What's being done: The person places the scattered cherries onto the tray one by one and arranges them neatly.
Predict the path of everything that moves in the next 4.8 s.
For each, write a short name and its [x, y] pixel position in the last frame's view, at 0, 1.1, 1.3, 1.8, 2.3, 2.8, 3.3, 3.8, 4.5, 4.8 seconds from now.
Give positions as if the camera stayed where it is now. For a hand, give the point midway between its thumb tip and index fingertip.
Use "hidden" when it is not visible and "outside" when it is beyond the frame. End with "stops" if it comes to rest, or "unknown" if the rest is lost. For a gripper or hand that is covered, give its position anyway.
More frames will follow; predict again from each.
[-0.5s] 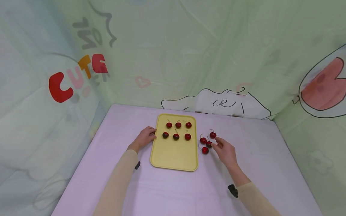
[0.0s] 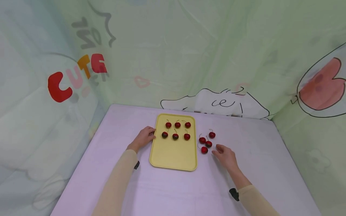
red cherry: [209, 144] [209, 143] [209, 142] [200, 137] [175, 142] [166, 146] [164, 146] stops
right hand: [222, 148] [216, 141] [217, 139] [206, 136] [182, 141] [172, 144] [170, 145] [169, 145] [172, 144] [190, 143]

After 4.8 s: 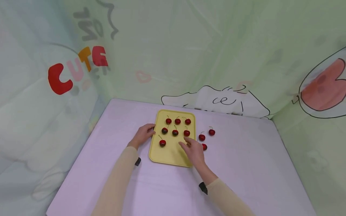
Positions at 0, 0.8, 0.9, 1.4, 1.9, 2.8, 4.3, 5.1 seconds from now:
red cherry: [204, 147] [204, 147] [204, 147] [204, 147] [204, 147] [203, 146] [186, 141] [175, 143]
right hand: [189, 140] [219, 148] [219, 148] [216, 147] [214, 146] [211, 145] [193, 141] [182, 142]

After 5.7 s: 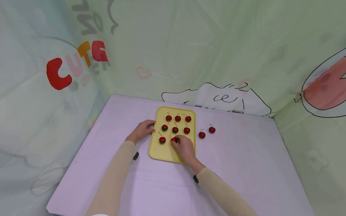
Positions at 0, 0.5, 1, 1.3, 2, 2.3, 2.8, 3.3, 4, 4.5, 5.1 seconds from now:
red cherry: [212, 130] [212, 130] [212, 130] [212, 130] [212, 130] [212, 130] [212, 130] [211, 129] [199, 131] [190, 138] [186, 141]
right hand: [181, 140] [181, 140] [190, 137] [204, 137] [219, 139] [221, 134] [221, 127] [219, 127] [206, 130] [196, 136] [192, 139]

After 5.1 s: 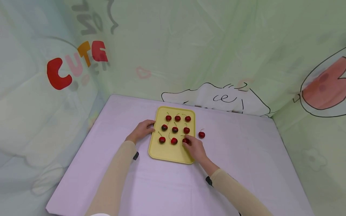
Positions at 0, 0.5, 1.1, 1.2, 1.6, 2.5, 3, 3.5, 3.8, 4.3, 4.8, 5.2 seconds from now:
red cherry: [202, 135] [202, 135] [202, 135] [202, 135] [202, 135] [202, 135] [202, 134] [200, 134] [196, 133] [179, 138] [167, 145] [162, 150]
right hand: [192, 139] [192, 139] [208, 134] [210, 133] [216, 133] [212, 131] [209, 132] [207, 132] [202, 131] [185, 136] [172, 143] [168, 148]

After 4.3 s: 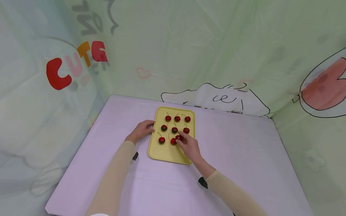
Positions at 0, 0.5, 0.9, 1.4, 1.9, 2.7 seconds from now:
red cherry: [179, 138] [166, 145] [162, 150] [161, 152] [161, 152] hidden
right hand: [185, 136] [172, 144] [167, 148] [166, 151] [166, 152] unknown

